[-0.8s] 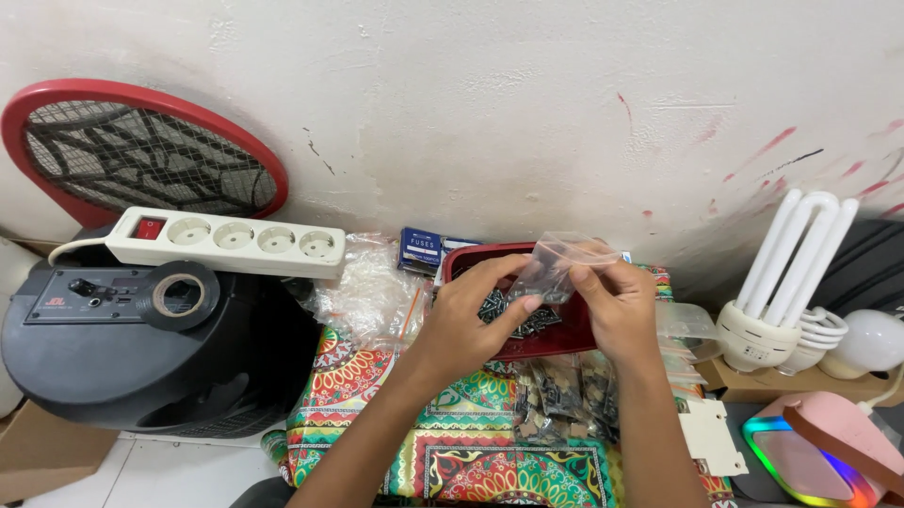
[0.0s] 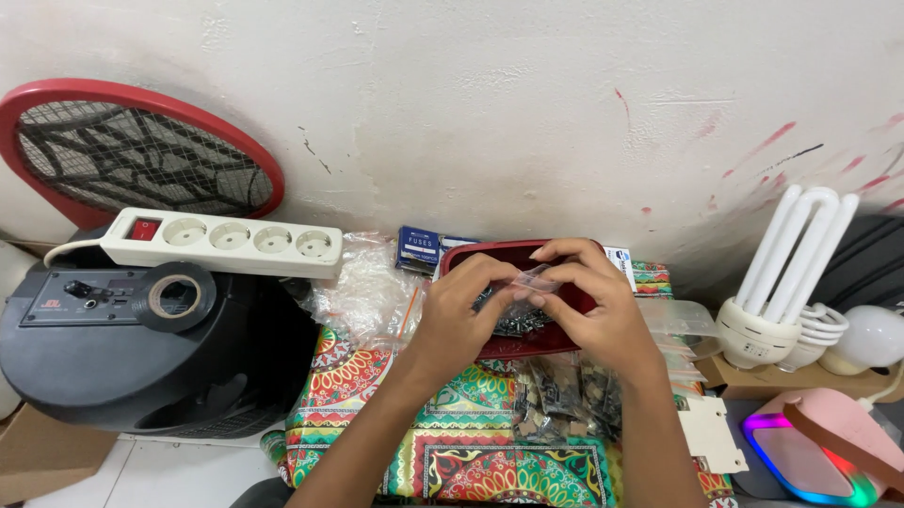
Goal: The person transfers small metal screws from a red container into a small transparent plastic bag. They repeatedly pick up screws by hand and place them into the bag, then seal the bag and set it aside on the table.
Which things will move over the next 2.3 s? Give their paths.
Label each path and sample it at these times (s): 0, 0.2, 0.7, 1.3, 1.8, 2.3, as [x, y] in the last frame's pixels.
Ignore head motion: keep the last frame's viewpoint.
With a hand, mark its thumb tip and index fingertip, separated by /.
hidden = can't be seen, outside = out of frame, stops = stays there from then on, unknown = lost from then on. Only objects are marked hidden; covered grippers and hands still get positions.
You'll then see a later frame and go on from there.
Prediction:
left hand: [524, 286]/[524, 281] [528, 286]/[528, 282] [533, 294]/[535, 278] [533, 297]/[522, 246] [531, 310]/[534, 251] [538, 318]/[527, 244]
right hand: [529, 294]/[534, 286] [536, 288]/[535, 285] [537, 281]/[536, 285] [538, 289]/[538, 292] [537, 295]/[535, 300] [541, 284]/[540, 304]

